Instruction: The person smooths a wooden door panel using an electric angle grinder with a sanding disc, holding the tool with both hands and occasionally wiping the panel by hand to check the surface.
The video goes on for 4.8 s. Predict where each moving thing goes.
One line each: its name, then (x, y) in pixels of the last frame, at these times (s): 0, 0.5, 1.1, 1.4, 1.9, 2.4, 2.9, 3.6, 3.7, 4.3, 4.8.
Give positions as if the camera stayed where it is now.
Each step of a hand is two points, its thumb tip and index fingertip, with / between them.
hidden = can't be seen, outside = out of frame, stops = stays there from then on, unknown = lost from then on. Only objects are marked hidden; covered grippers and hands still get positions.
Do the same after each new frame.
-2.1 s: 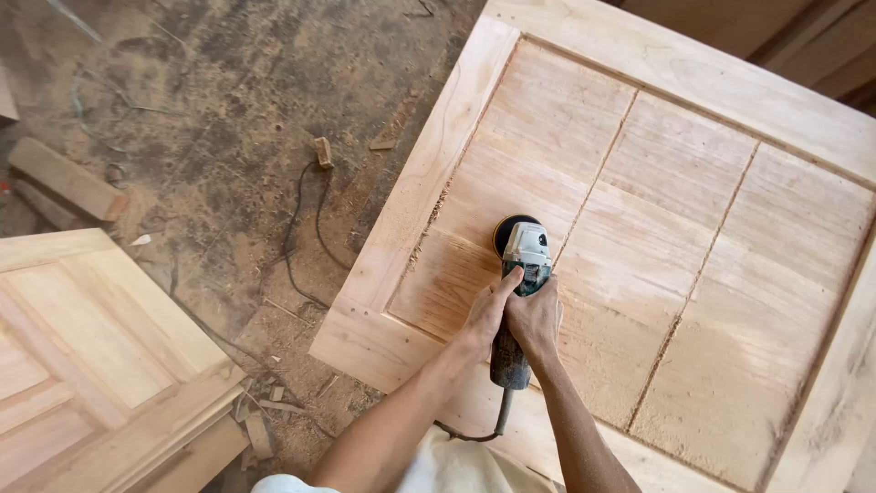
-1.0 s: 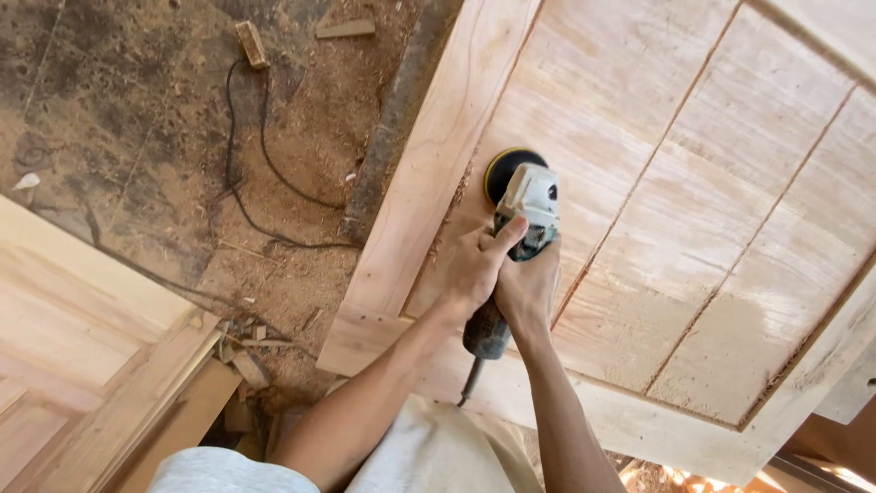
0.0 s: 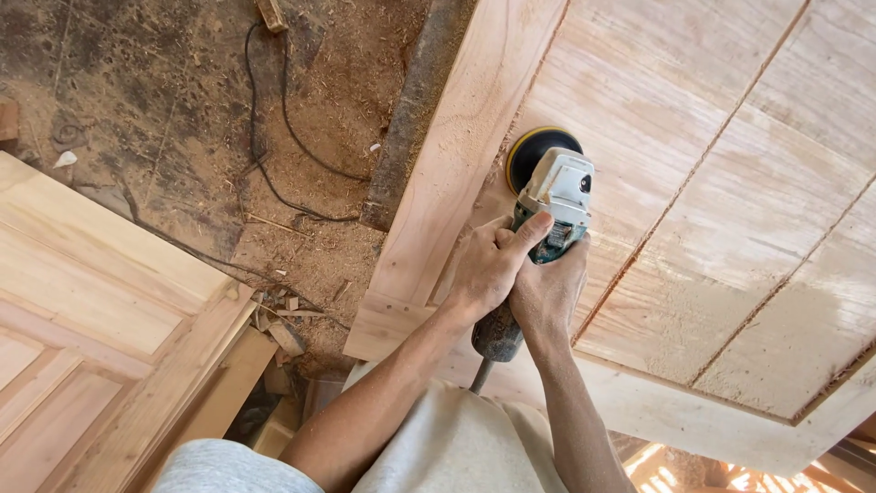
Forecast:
corded angle grinder with sanding disc: (541, 241) (542, 223) (552, 192) (577, 189) (550, 212) (544, 234) (532, 246) (537, 241) (532, 241) (522, 253) (524, 249)
left hand: (545, 223)/(529, 255) (547, 200)/(535, 235) (557, 162)/(542, 205) (588, 163)/(558, 223) (556, 189)/(534, 238) (546, 208)/(532, 244) (537, 227)/(526, 255) (539, 220)/(528, 249) (538, 220)/(526, 251) (520, 236)/(508, 268) (522, 232)/(514, 261)
right hand: (503, 235)/(554, 233) (506, 216)/(556, 218) (514, 185)/(564, 184) (539, 177)/(589, 179) (514, 202)/(564, 199) (507, 223)/(555, 222) (493, 237)/(544, 236) (499, 231)/(546, 228) (500, 233)/(546, 232) (487, 246)/(534, 245) (487, 241)/(536, 242)

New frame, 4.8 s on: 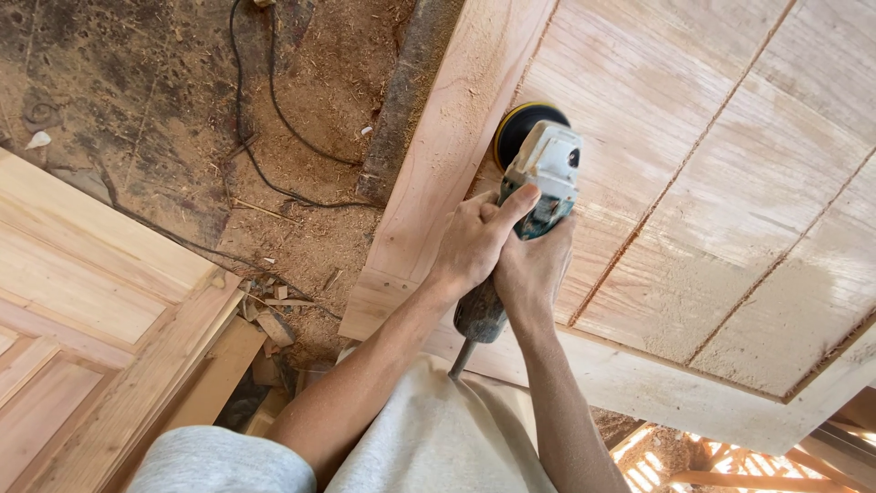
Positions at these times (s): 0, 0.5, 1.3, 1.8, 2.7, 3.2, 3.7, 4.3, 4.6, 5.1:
corded angle grinder with sanding disc: (526, 219) (542, 214) (656, 242) (769, 270) (799, 176) (786, 156) outside (810, 135) (783, 163) outside
left hand: (527, 197)/(515, 233) (543, 189)/(537, 227) (676, 223)/(643, 244) (818, 257)/(754, 256) (848, 135)/(774, 159) (834, 112)/(765, 130) outside (853, 92)/(785, 111) (824, 123)/(776, 124) outside
right hand: (488, 212)/(537, 214) (509, 202)/(550, 206) (621, 228)/(660, 209) (745, 254)/(773, 238) (775, 147)/(789, 154) (766, 134)/(793, 137) outside (794, 110)/(818, 107) (772, 137)/(794, 134) outside

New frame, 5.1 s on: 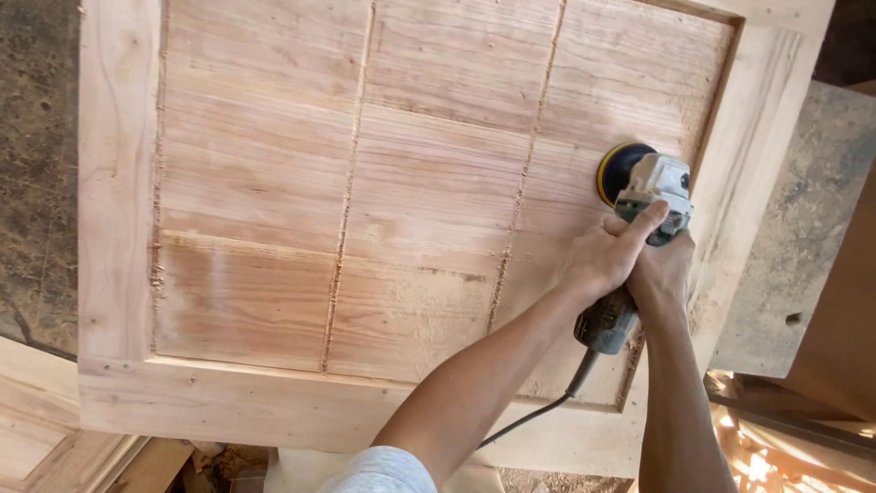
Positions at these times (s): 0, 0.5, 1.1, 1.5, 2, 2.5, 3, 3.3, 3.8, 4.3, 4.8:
corded angle grinder with sanding disc: (637, 244) (535, 261) (544, 270) (627, 293) (597, 286) (658, 233) (656, 239) (644, 271) (610, 312) (609, 340) (545, 322)
left hand: (661, 209)/(632, 256) (529, 233)/(531, 267) (540, 243)/(545, 282) (644, 266)/(614, 308) (609, 254)/(580, 259) (699, 191)/(656, 203) (699, 199)/(660, 208) (678, 236)/(640, 243) (636, 285)/(606, 287) (634, 315)/(604, 310) (555, 300)/(544, 303)
right hand: (609, 219)/(633, 225) (507, 246)/(551, 242) (507, 256)/(556, 251) (599, 269)/(627, 269) (589, 263)/(628, 271) (676, 199)/(689, 221) (679, 205)/(679, 230) (660, 248)/(672, 260) (624, 298)/(628, 304) (627, 325)/(627, 335) (539, 309)/(569, 305)

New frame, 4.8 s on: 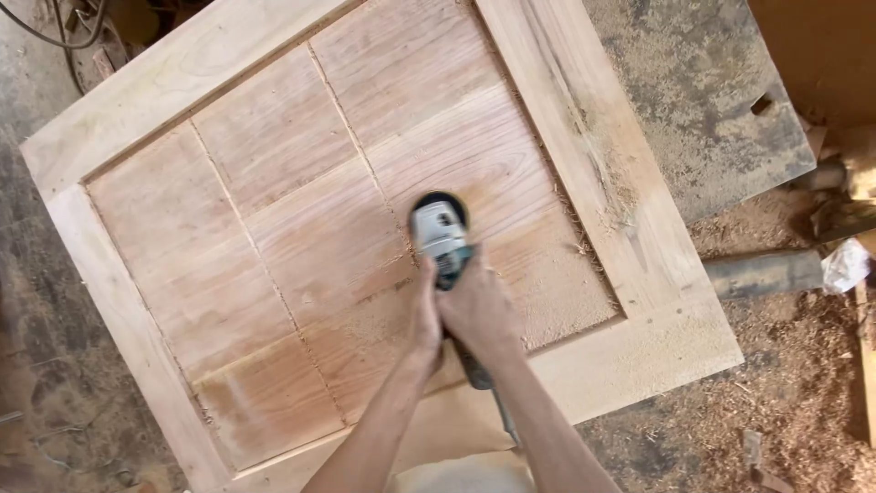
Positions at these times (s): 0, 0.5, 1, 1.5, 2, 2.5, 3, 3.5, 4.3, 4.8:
corded angle grinder with sanding disc: (452, 282) (531, 235) (382, 320) (416, 315) (535, 243) (440, 277) (417, 292) (298, 367) (329, 332) (350, 336)
left hand: (425, 262)/(459, 265) (506, 208)/(533, 257) (344, 314)/(395, 300) (383, 306)/(434, 310) (504, 227)/(545, 237) (397, 274)/(444, 268) (383, 285)/(427, 287) (248, 372)/(306, 336) (283, 335)/(347, 328) (313, 335)/(377, 339)
right hand: (427, 277)/(474, 254) (492, 236)/(536, 217) (346, 326)/(388, 290) (374, 331)/(419, 295) (499, 253)/(531, 217) (409, 298)/(442, 257) (379, 313)/(415, 272) (269, 380)/(303, 343) (305, 343)/(336, 307) (318, 351)/(354, 316)

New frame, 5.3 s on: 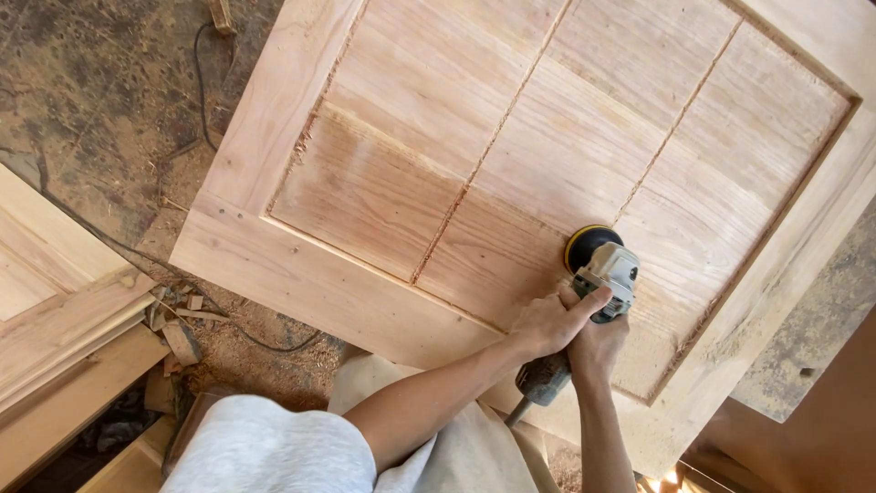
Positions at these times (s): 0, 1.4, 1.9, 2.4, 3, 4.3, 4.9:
corded angle grinder with sanding disc: (580, 312) (376, 194) (377, 186) (365, 191) (364, 207) (453, 233) (425, 194)
left hand: (603, 298)/(568, 328) (346, 170)/(376, 191) (346, 158)/(380, 179) (337, 167)/(369, 187) (335, 181)/(373, 195) (442, 218)/(462, 251) (408, 174)/(436, 207)
right hand: (565, 291)/(580, 301) (330, 191)/(381, 180) (339, 180)/(383, 169) (321, 190)/(369, 176) (317, 202)/(370, 189) (420, 222)/(456, 213) (389, 188)/(433, 178)

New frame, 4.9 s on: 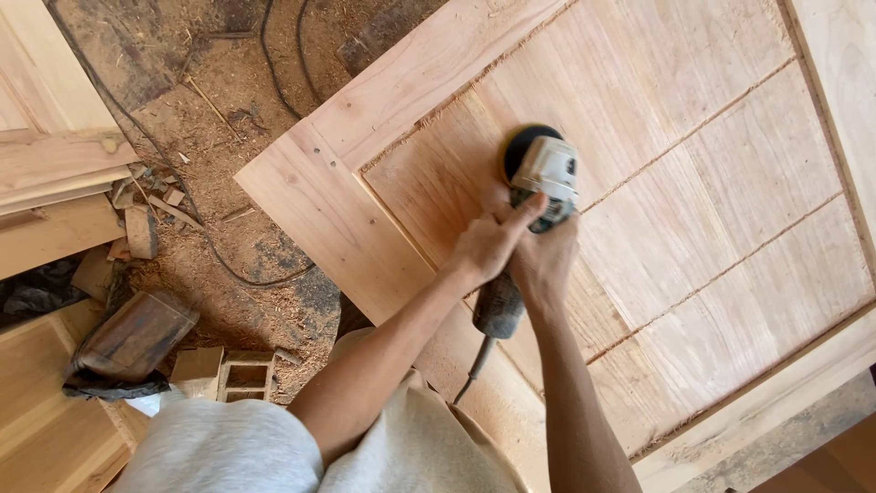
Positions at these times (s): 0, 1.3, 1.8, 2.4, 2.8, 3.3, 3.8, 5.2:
corded angle grinder with sanding disc: (528, 226) (473, 194) (492, 197) (569, 308) (484, 247) (456, 221) (447, 217) (422, 247)
left hand: (531, 205)/(524, 237) (470, 166)/(476, 194) (494, 169)/(497, 206) (591, 300)/(561, 327) (485, 223)/(485, 247) (449, 196)/(463, 221) (440, 190)/(453, 221) (407, 230)/(427, 245)
right hand: (502, 207)/(539, 213) (440, 174)/(486, 184) (462, 174)/(507, 184) (552, 284)/(567, 288) (456, 229)/(500, 233) (419, 205)/(469, 206) (417, 198)/(463, 202) (392, 245)/(436, 244)

